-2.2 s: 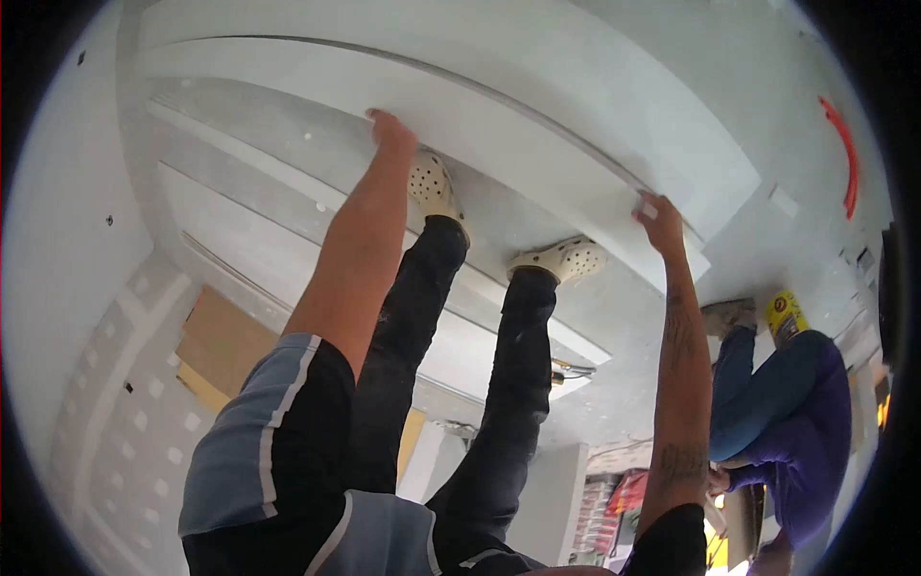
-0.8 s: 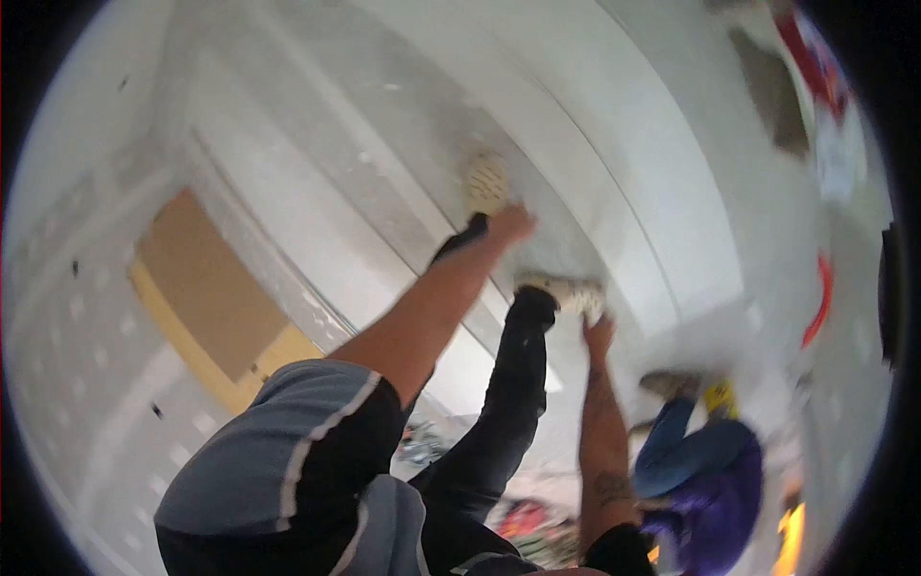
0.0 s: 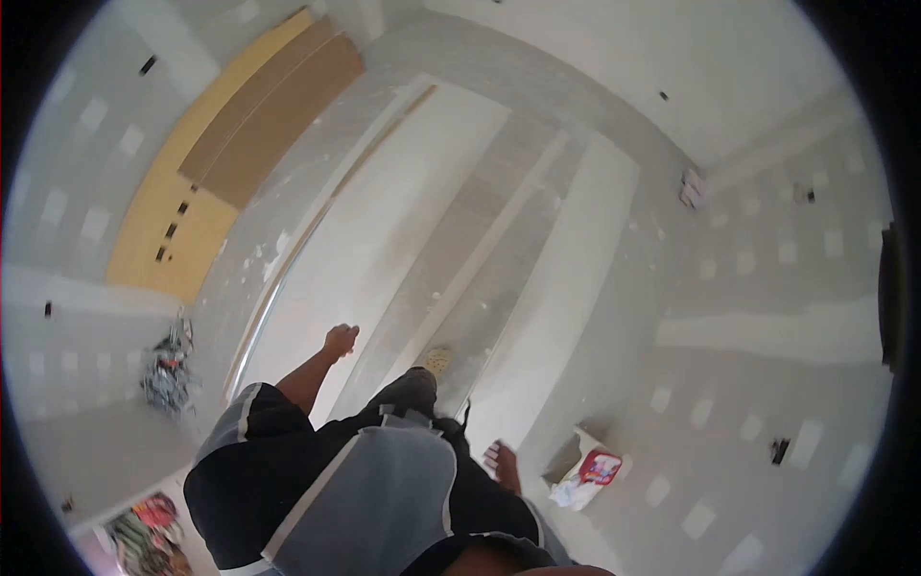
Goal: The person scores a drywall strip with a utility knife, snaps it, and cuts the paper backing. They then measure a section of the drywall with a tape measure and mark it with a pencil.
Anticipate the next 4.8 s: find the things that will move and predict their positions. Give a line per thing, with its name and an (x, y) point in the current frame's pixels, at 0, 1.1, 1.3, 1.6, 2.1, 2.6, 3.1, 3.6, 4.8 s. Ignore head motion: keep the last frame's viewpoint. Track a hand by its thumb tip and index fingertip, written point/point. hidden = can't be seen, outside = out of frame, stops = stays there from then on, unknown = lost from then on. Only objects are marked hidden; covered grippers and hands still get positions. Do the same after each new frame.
tape measure with yellow blade: (303, 440) (303, 440) (303, 440) (303, 440) (303, 440) (303, 440) (303, 440) (303, 440) (281, 441)
left hand: (353, 333)/(352, 336) (440, 515)/(448, 505) (407, 531)/(415, 523) (343, 561)/(351, 554) (267, 548)/(277, 547) (208, 514)/(212, 519) (172, 493)/(169, 490) (264, 455)/(262, 449) (286, 443)/(292, 439)
right hand: (494, 441)/(489, 440) (381, 301)/(388, 297) (326, 353)/(333, 345) (366, 392)/(371, 387) (252, 459)/(261, 460) (206, 489)/(212, 486) (208, 526)/(215, 528) (296, 471)/(300, 472) (322, 446)/(325, 448)

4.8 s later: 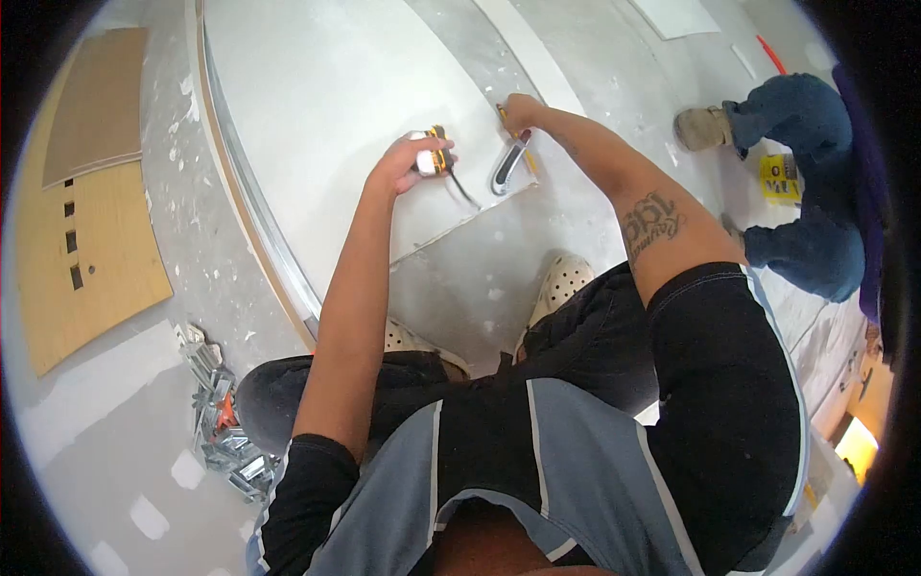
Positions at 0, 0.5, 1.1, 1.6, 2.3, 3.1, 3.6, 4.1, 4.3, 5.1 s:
tape measure with yellow blade: (430, 153) (519, 181) (447, 235) (418, 237) (432, 228) (367, 266) (369, 264) (378, 259) stops
yellow pencil: (517, 141) (505, 74) (494, 242) (545, 185) (531, 163) stops
left hand: (443, 137)/(444, 130) (530, 187)/(524, 173) (468, 234)/(458, 232) (427, 237)/(425, 235) (442, 225)/(440, 207) (372, 260)/(370, 265) (373, 256)/(372, 261) (383, 255)/(382, 255) (383, 250)/(380, 252) (388, 248)/(382, 252)
right hand: (510, 121)/(519, 124) (510, 87)/(516, 89) (469, 230)/(472, 239) (528, 170)/(533, 181) (524, 168)/(536, 173) (531, 168)/(536, 173) stops

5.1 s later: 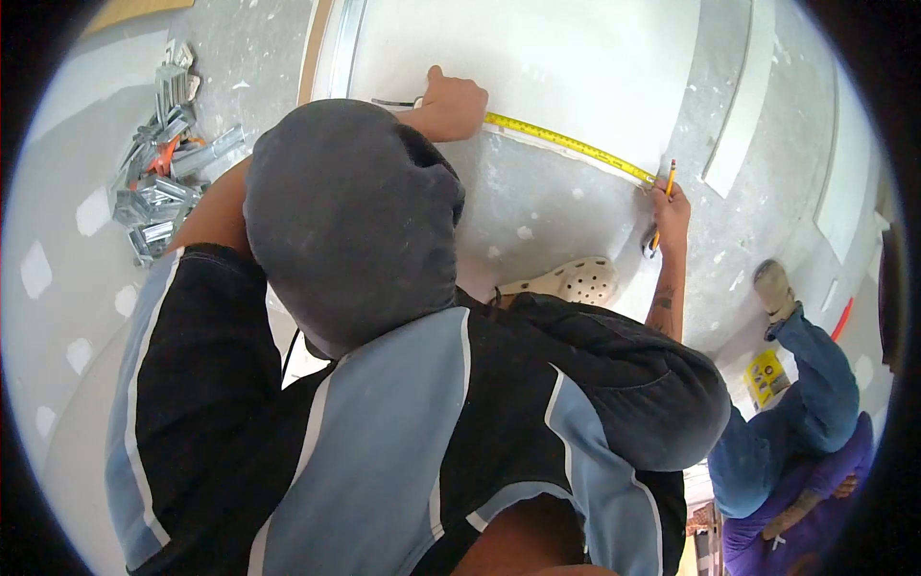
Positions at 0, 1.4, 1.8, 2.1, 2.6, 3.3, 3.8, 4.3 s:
tape measure with yellow blade: (468, 112) (472, 113) (472, 114) (472, 115) (472, 114) (471, 114) (456, 154) (434, 36)
yellow pencil: (669, 186) (584, 147) (580, 144) (580, 144) (580, 144) (582, 145) (609, 151) (684, 210)
silver and black utility knife: (651, 242) (651, 242) (651, 242) (651, 242) (651, 242) (651, 242) (651, 242) (693, 230)
left hand: (478, 110)/(466, 106) (480, 111)/(467, 104) (481, 112)/(467, 104) (483, 113)/(468, 104) (482, 112)/(468, 104) (481, 111)/(466, 103) (471, 160)/(448, 147) (462, 34)/(430, 46)
right hand: (656, 183)/(654, 182) (551, 129)/(547, 121) (552, 126)/(547, 121) (550, 125)/(546, 120) (550, 125)/(546, 119) (550, 125)/(546, 120) (585, 141)/(572, 138) (670, 213)/(683, 226)

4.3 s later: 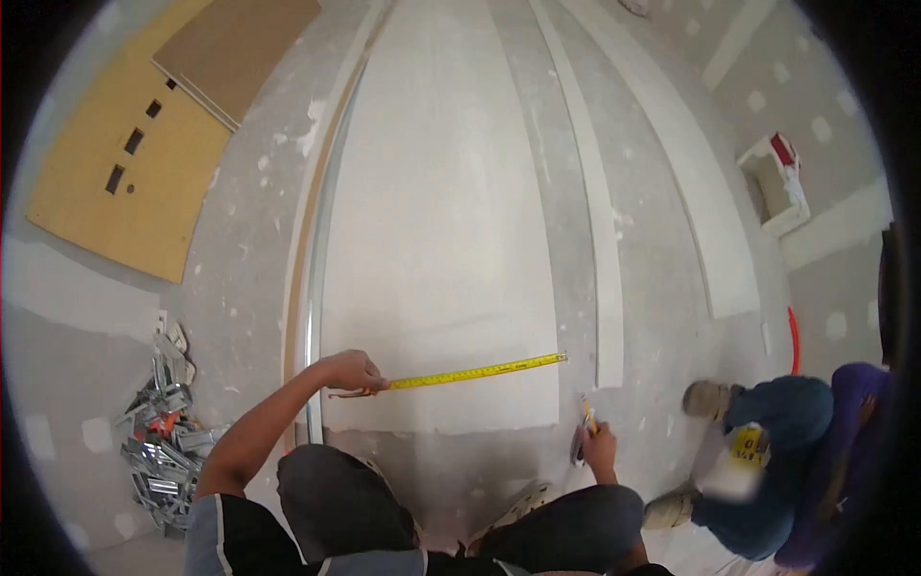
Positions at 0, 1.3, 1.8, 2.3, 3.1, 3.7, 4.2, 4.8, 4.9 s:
tape measure with yellow blade: (371, 384) (84, 376) (193, 8) outside outside outside outside outside outside
yellow pencil: (589, 418) (688, 434) outside outside outside outside outside stops
silver and black utility knife: (580, 442) hidden outside outside outside outside outside stops
left hand: (388, 382)/(370, 390) (88, 343)/(92, 386) outside/(197, 13) outside outside outside outside outside outside
right hand: (578, 427)/(594, 428) (638, 480)/(656, 512) outside outside outside outside outside stops

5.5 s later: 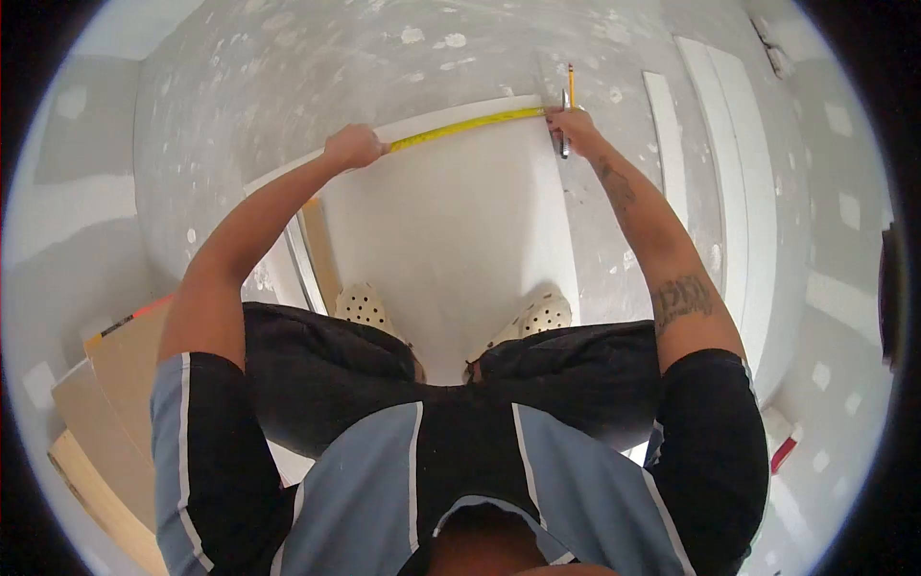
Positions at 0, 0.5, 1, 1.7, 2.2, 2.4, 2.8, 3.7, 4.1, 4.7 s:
yellow pencil: (571, 89) (569, 85) (565, 83) (581, 77) (583, 79) (546, 39) (454, 88) (462, 102) stops
silver and black utility knife: (564, 125) (558, 123) (554, 122) (566, 115) (577, 143) stops
right hand: (549, 114)/(543, 112) (546, 115)/(541, 113) (545, 112)/(541, 113) (559, 101)/(563, 111) (572, 89)/(588, 103) (516, 52)/(523, 72) (420, 104)/(419, 101) (428, 113)/(429, 113) stops

